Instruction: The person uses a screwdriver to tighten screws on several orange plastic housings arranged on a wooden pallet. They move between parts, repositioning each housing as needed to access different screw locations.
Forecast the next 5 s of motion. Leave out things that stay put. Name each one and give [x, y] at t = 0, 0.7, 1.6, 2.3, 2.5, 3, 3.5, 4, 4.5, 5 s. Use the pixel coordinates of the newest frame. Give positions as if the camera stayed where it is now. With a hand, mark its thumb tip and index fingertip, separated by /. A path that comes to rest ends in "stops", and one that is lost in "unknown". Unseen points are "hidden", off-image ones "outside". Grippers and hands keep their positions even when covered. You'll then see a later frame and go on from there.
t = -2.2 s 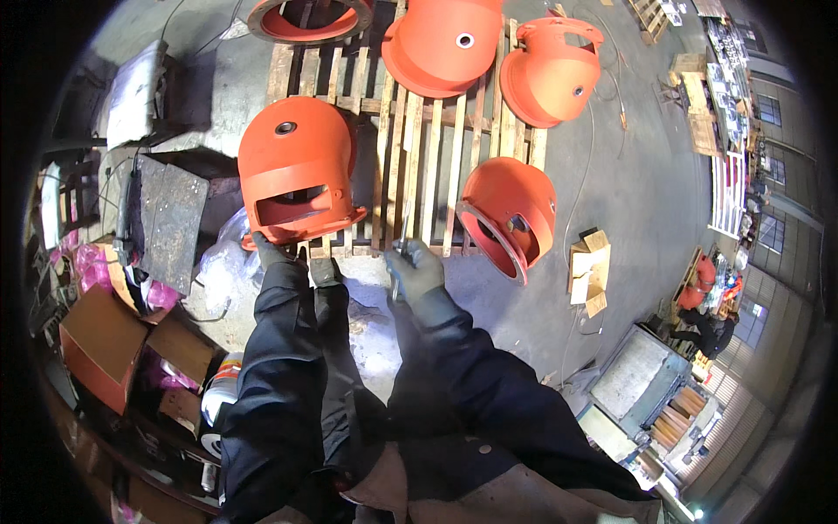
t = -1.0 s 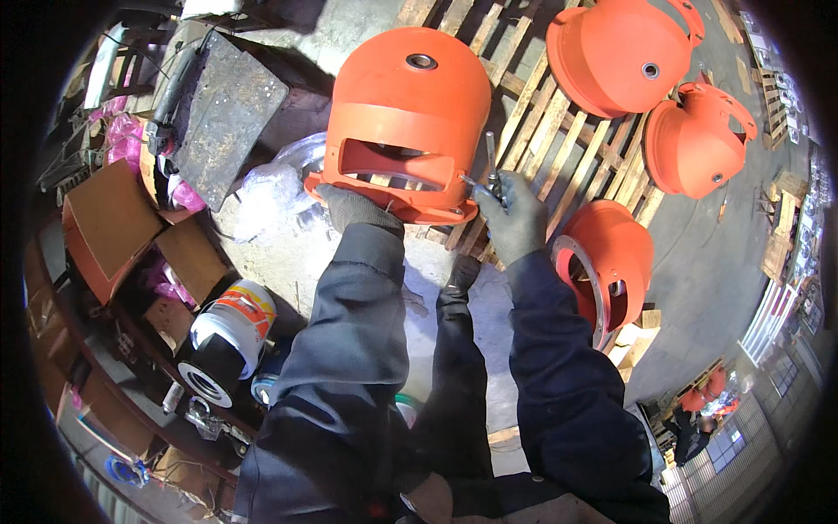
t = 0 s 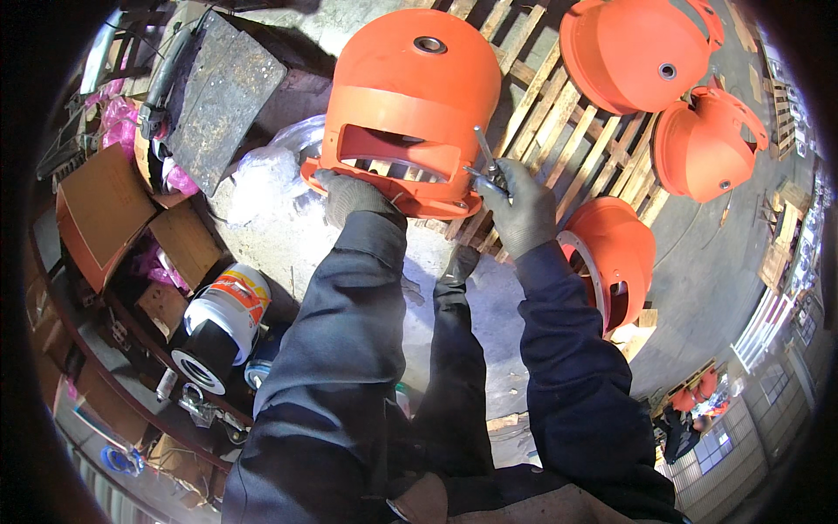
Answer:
metal T-handle tap wrench: [495, 176] [498, 184] [494, 189] [499, 182] [492, 194] [496, 192] [492, 191] [497, 189] [490, 195] [490, 183]
right hand: [483, 184]/[495, 171] [489, 172]/[500, 142] [510, 181]/[503, 170] [476, 186]/[496, 187] [495, 162]/[482, 202] [506, 175]/[503, 207] [493, 201]/[507, 183] [502, 173]/[500, 195] [487, 200]/[499, 180] [479, 192]/[496, 184]

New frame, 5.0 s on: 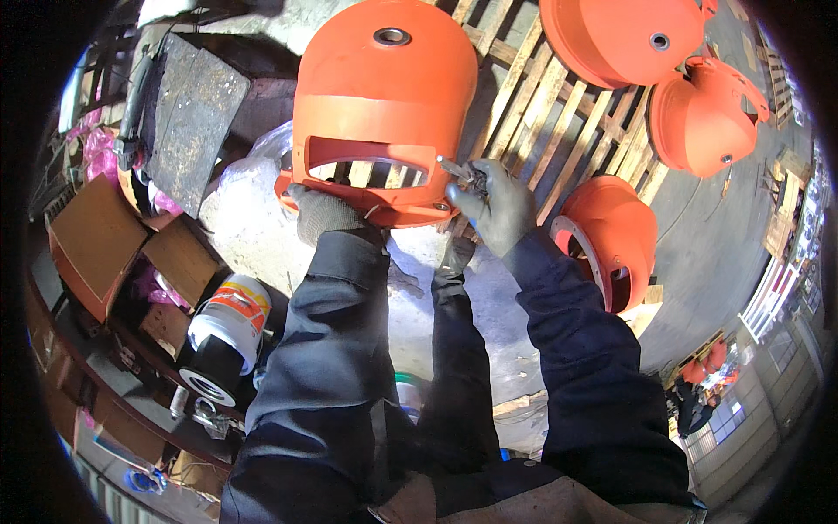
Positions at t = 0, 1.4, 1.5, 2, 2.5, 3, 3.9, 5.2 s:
left hand: [291, 184]/[320, 180] [450, 140]/[417, 163] [443, 145]/[412, 157] [344, 182]/[320, 164] [295, 177]/[314, 173] [295, 182]/[328, 184] stops
right hand: [460, 191]/[479, 179] [488, 196]/[495, 190] [487, 196]/[495, 189] [481, 207]/[501, 181] [461, 186]/[489, 184] [476, 167]/[471, 189] [473, 156]/[457, 184] [482, 180]/[488, 155]

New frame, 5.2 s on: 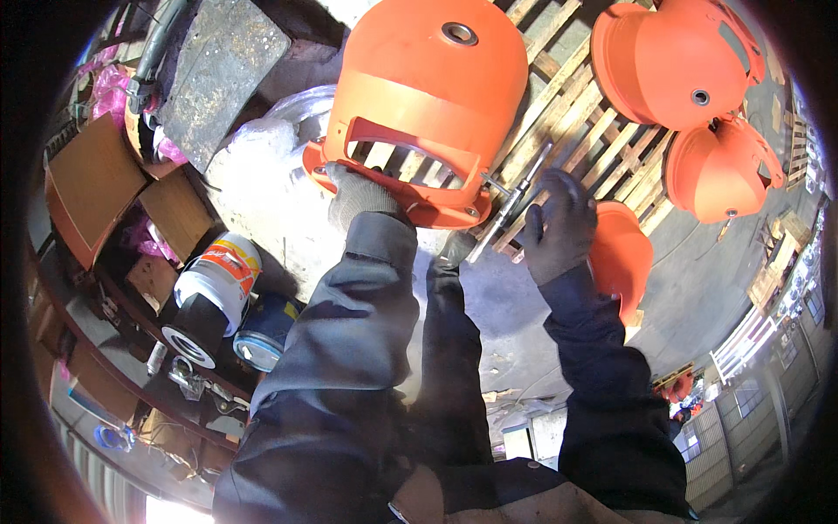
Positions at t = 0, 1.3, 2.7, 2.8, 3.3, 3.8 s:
right hand: [518, 197]/[528, 173] [499, 190]/[500, 182] [508, 169]/[497, 180] [516, 173]/[508, 176] [496, 189]/[497, 179] [529, 179]/[531, 170]

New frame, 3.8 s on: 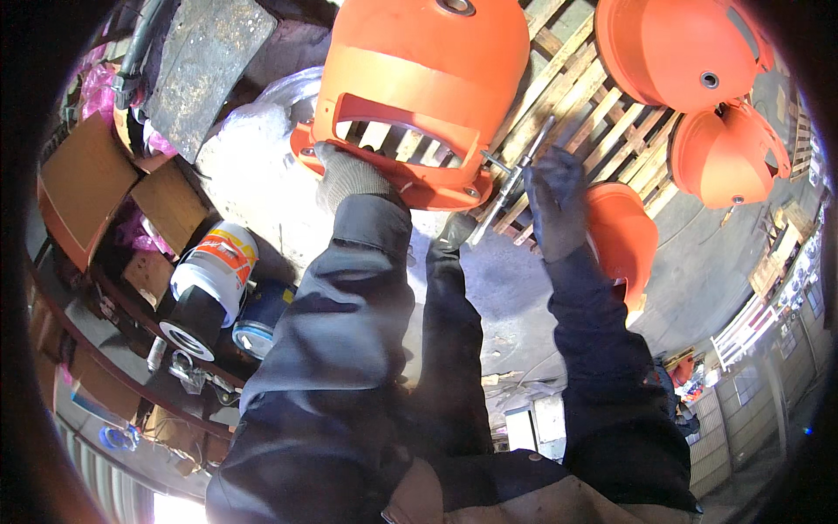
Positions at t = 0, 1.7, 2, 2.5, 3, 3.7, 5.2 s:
metal T-handle tap wrench: [515, 177] [509, 178] [502, 189] [511, 176] [507, 180] stops
right hand: [534, 157]/[535, 149] [525, 161]/[511, 158] [506, 175]/[499, 163] [497, 148]/[492, 154] [505, 169]/[498, 160] [516, 164]/[528, 142] [512, 173]/[502, 155]

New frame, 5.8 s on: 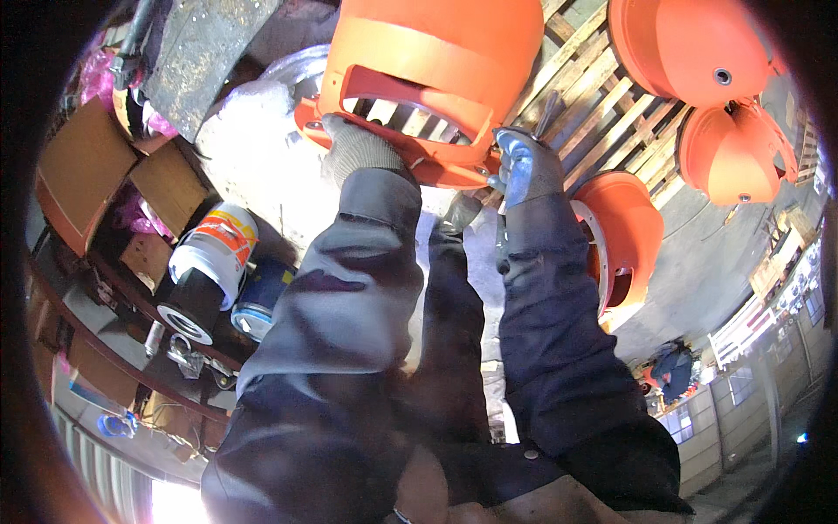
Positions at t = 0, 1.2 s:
metal T-handle tap wrench: [526, 155] outside
left hand: [319, 102]/[361, 105] outside
right hand: [499, 132]/[496, 133] [703, 411]/[686, 400]

